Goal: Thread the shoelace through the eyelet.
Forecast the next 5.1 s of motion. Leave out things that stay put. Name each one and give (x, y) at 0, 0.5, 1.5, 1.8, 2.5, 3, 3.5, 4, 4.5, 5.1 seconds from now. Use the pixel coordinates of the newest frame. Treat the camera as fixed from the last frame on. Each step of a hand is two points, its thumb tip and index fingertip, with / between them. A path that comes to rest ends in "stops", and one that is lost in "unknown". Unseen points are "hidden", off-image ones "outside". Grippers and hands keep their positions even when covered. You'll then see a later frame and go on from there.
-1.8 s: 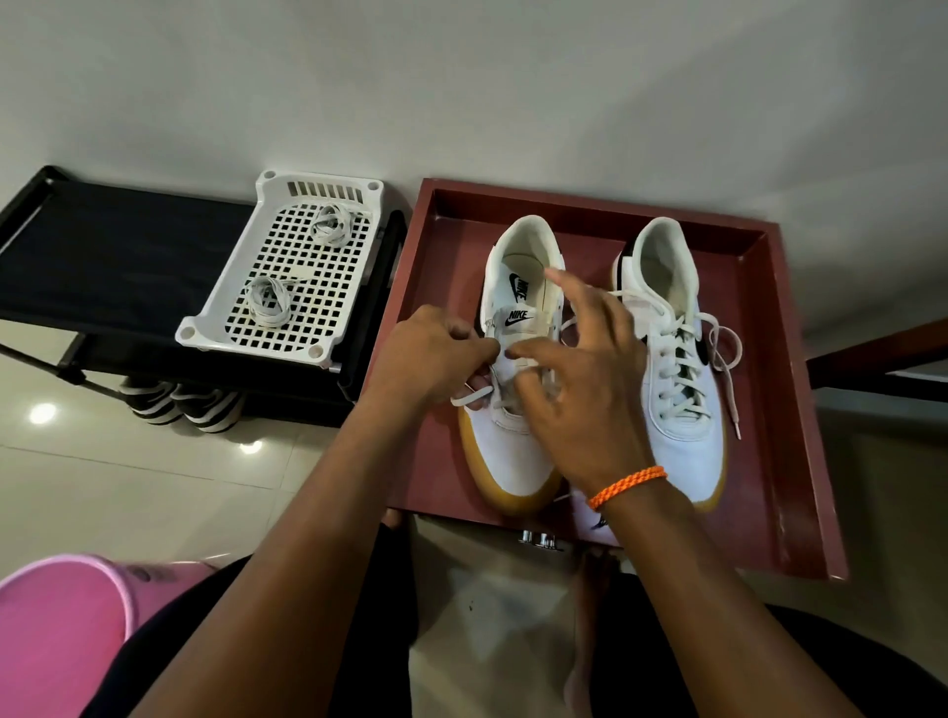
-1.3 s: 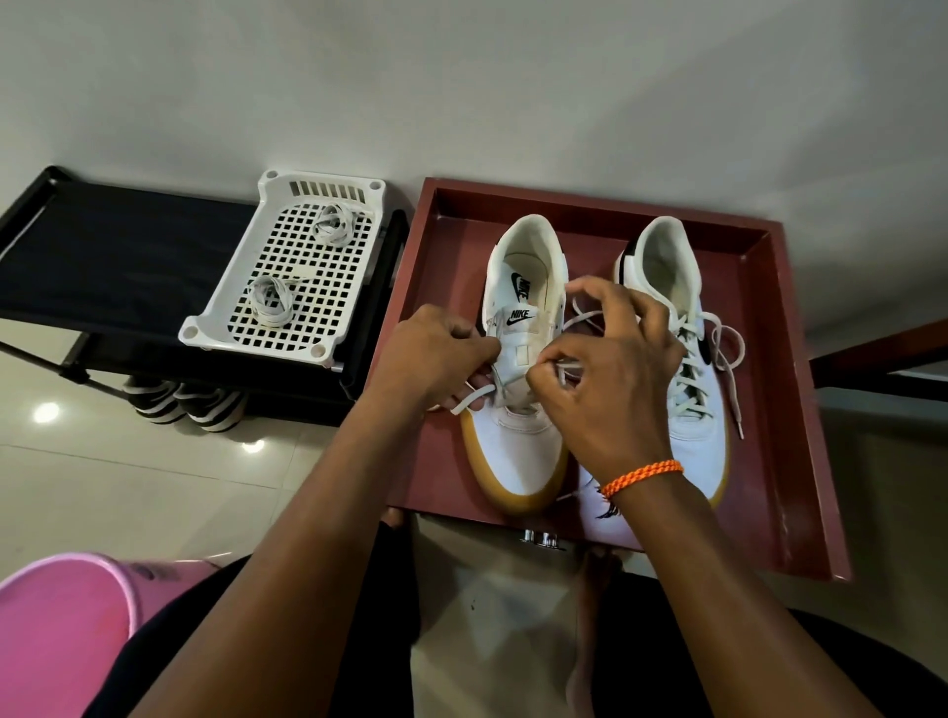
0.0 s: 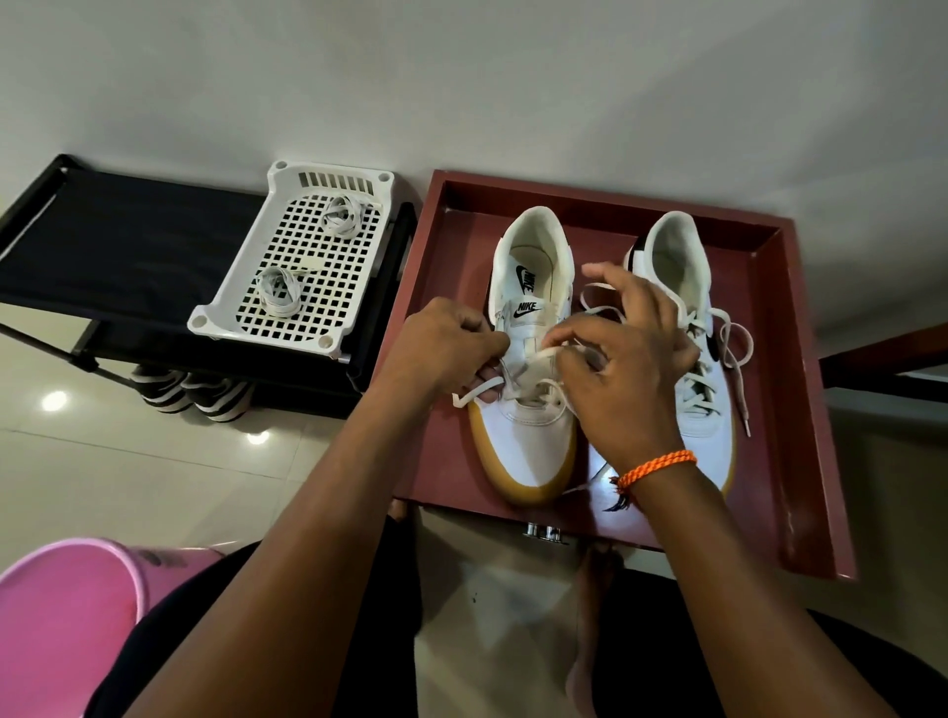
white shoelace: (539, 367) (539, 369) (515, 381) (548, 358) (537, 366) (540, 366) (589, 363) (556, 387) (554, 320) (554, 331)
left hand: (493, 345)/(491, 363) (493, 344)/(488, 362) (493, 342)/(488, 362) (493, 344)/(486, 363) (493, 347)/(484, 364) (497, 344)/(488, 362) (493, 332)/(482, 353) (542, 388)/(538, 380) (490, 243)/(505, 260) (571, 299)/(578, 319)
right hand: (559, 351)/(543, 351) (560, 343)/(550, 355) (525, 382)/(523, 393) (565, 344)/(550, 341) (553, 348)/(536, 346) (546, 357)/(551, 364) (640, 307)/(620, 309) (554, 382)/(563, 360) (543, 352)/(547, 354) (576, 306)/(556, 308)

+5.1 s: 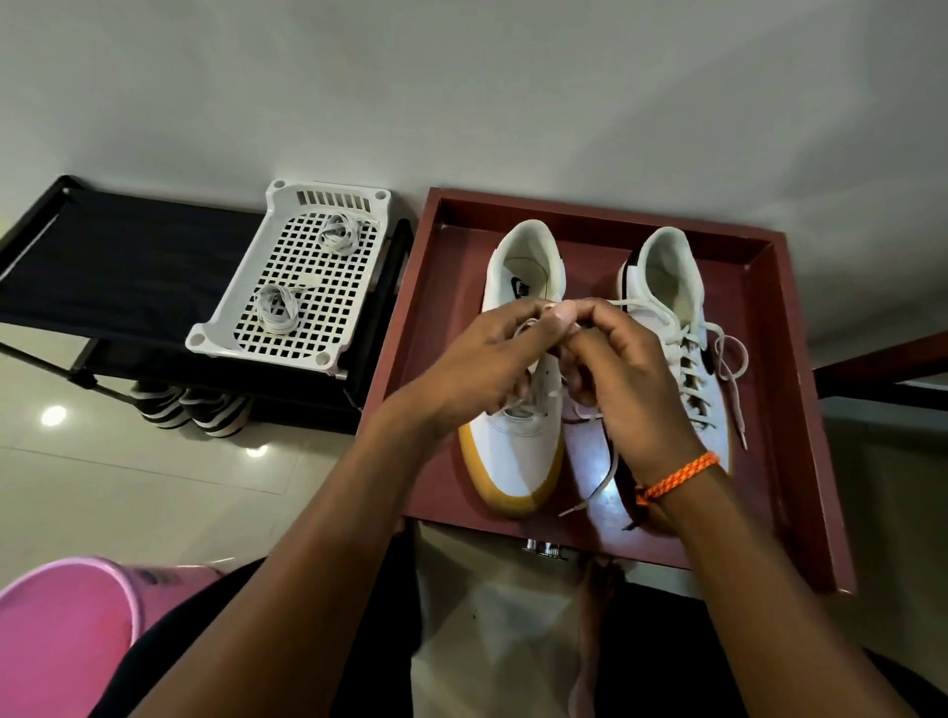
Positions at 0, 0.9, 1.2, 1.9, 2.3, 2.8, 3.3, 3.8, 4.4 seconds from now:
white shoelace: (548, 348) (516, 392) (541, 393) (522, 392) (519, 374) (529, 391) (539, 390) stops
left hand: (564, 317)/(572, 336) (471, 314)/(486, 319) (528, 384)/(538, 395) (512, 368)/(512, 398) (510, 323)/(517, 336) (532, 376)/(530, 375) (527, 372)/(537, 368) (525, 376)/(538, 376) (533, 385)/(538, 385)
right hand: (570, 323)/(550, 325) (538, 376)/(516, 382) (553, 389)/(536, 331) (529, 407)/(545, 358) (529, 397)/(547, 351) (528, 392)/(552, 357) stops

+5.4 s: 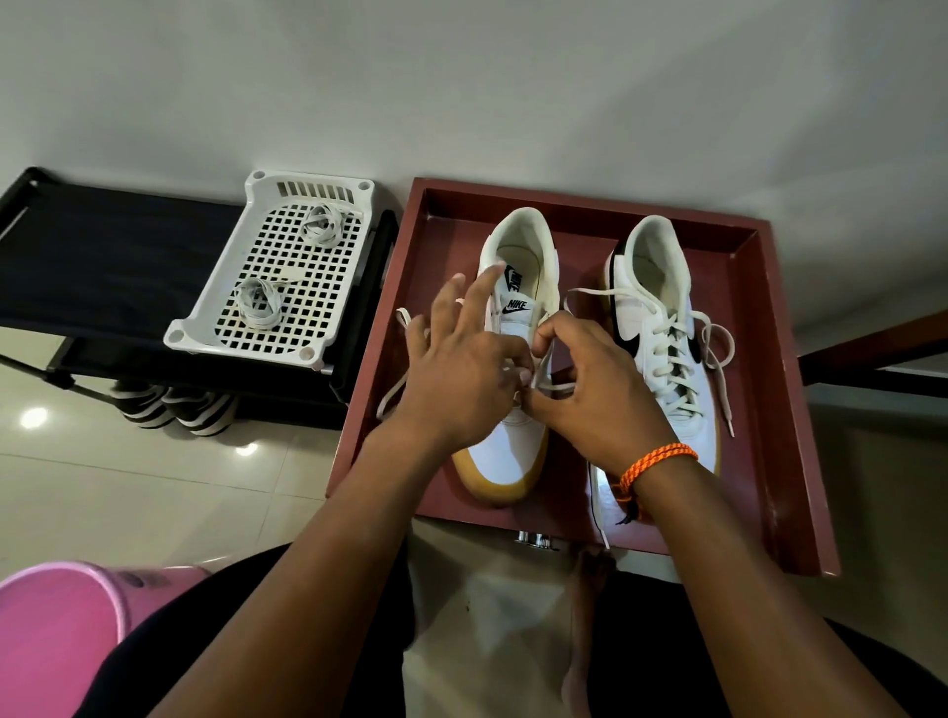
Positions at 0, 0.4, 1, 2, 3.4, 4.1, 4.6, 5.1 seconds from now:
white shoelace: (529, 380) (513, 377) (516, 352) (512, 372) (501, 374) (551, 391) (494, 392) (494, 396)
left hand: (520, 374)/(531, 374) (498, 347)/(522, 347) (473, 282)/(495, 297) (504, 341)/(495, 343) (445, 284)/(455, 347) (482, 303)/(497, 317) (505, 354)/(473, 361) (503, 351)/(474, 361)
right hand: (518, 383)/(538, 352) (519, 393)/(537, 353) (517, 395)/(542, 357) (522, 415)/(538, 362) (567, 332)/(558, 361) (571, 340)/(548, 345) (493, 375)/(515, 413) (497, 405)/(511, 409)

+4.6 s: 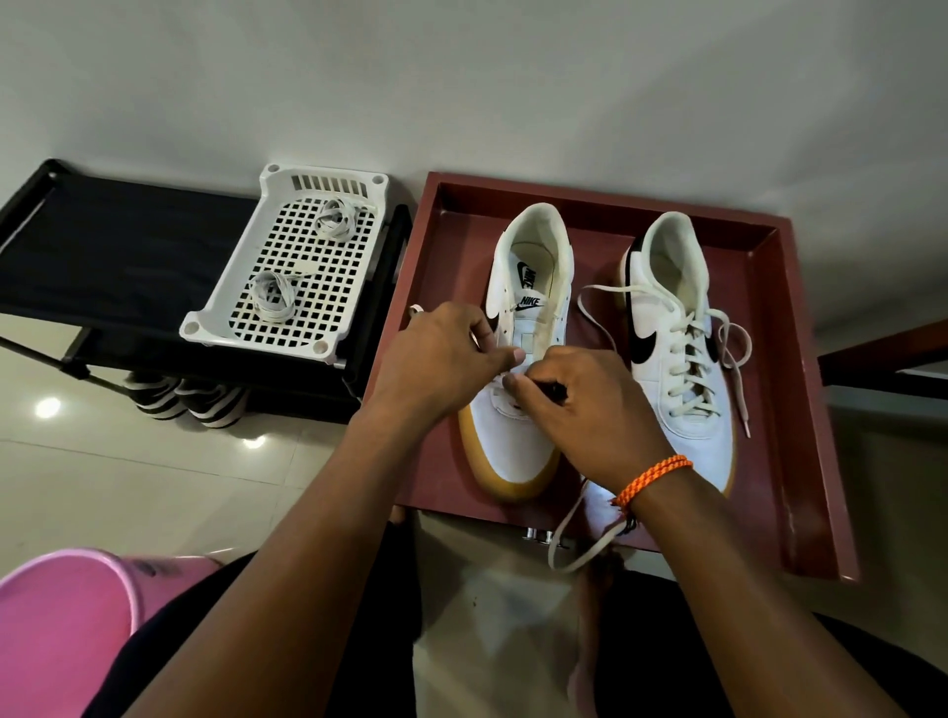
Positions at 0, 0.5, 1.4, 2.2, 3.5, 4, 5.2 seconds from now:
white shoelace: (510, 388) (509, 392) (590, 302) (666, 340) (528, 390) (522, 396) (547, 385)
left hand: (521, 350)/(488, 356) (518, 347)/(489, 357) (539, 279)/(557, 295) (512, 300)/(459, 374) (521, 328)/(501, 334) (492, 352)/(490, 351) (491, 354)/(490, 352)
right hand: (509, 371)/(531, 410) (512, 401)/(526, 406) (539, 351)/(538, 294) (796, 267)/(766, 265) (533, 367)/(528, 362) (539, 378)/(540, 406) (568, 351)/(565, 352)

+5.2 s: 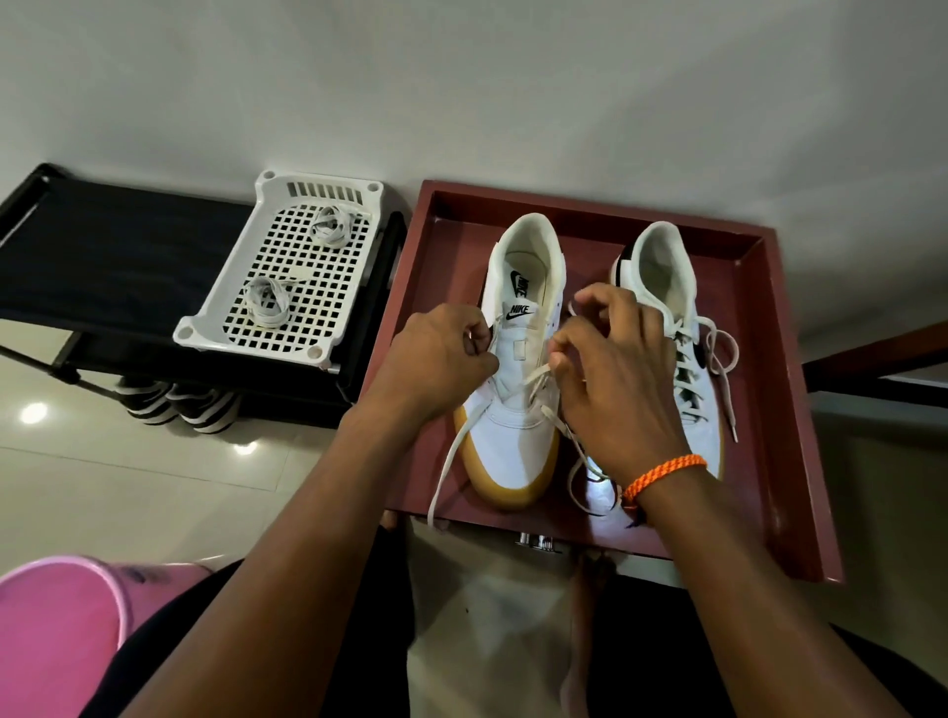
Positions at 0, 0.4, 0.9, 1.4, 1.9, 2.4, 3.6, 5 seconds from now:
white shoelace: (538, 389) (503, 400) (498, 395) (498, 391) (552, 392) (553, 391) (531, 388) (551, 407)
right hand: (558, 356)/(556, 358) (532, 396)/(522, 394) (518, 405)/(511, 407) (519, 382)/(507, 382) (558, 364)/(554, 352) (581, 354)/(565, 349) (555, 385)/(538, 373) (558, 374)/(531, 358)

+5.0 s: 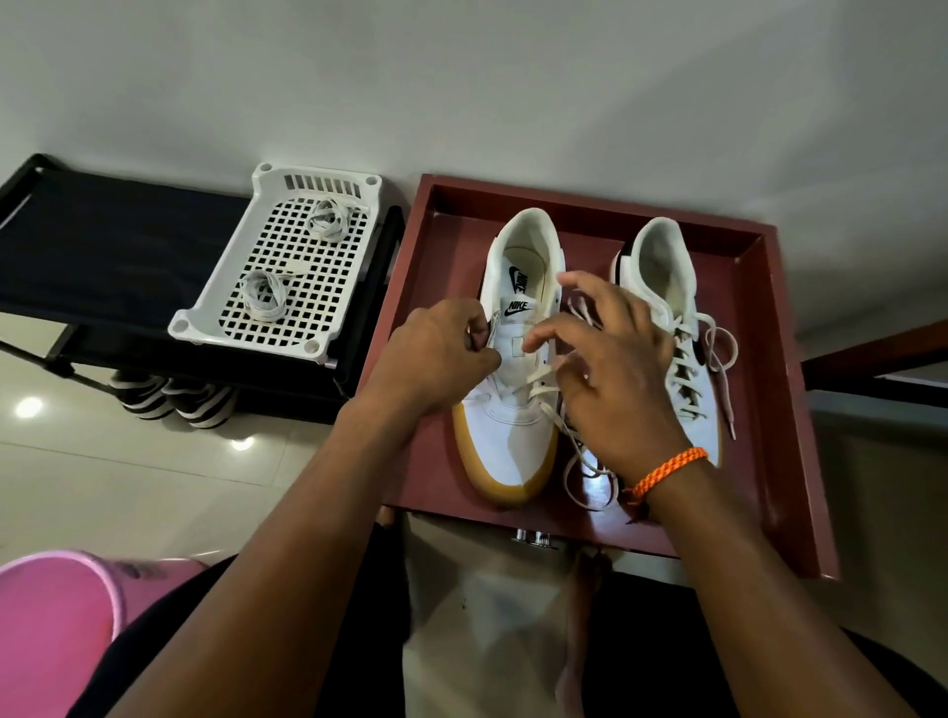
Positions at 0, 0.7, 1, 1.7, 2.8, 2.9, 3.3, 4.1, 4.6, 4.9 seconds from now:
white shoelace: (551, 403) (550, 391) (586, 399) (565, 405) (536, 366) (542, 370) (545, 367) (542, 367) (533, 356) (544, 363)
left hand: (484, 356)/(480, 352) (490, 345)/(479, 343) (488, 349)/(475, 348) (530, 397)/(523, 398) (485, 306)/(459, 366) (524, 338)/(508, 377) (526, 384)/(524, 384) (514, 374)/(520, 376) (457, 297)/(469, 298) (525, 387)/(547, 386)
right hand: (558, 371)/(531, 354) (552, 356)/(546, 363) (606, 306)/(601, 325) (518, 439)/(522, 341) (514, 422)/(534, 353) (516, 421)/(535, 354) (517, 419)/(542, 347) (528, 421)/(542, 361) (525, 422)/(561, 363) (524, 426)/(548, 356)

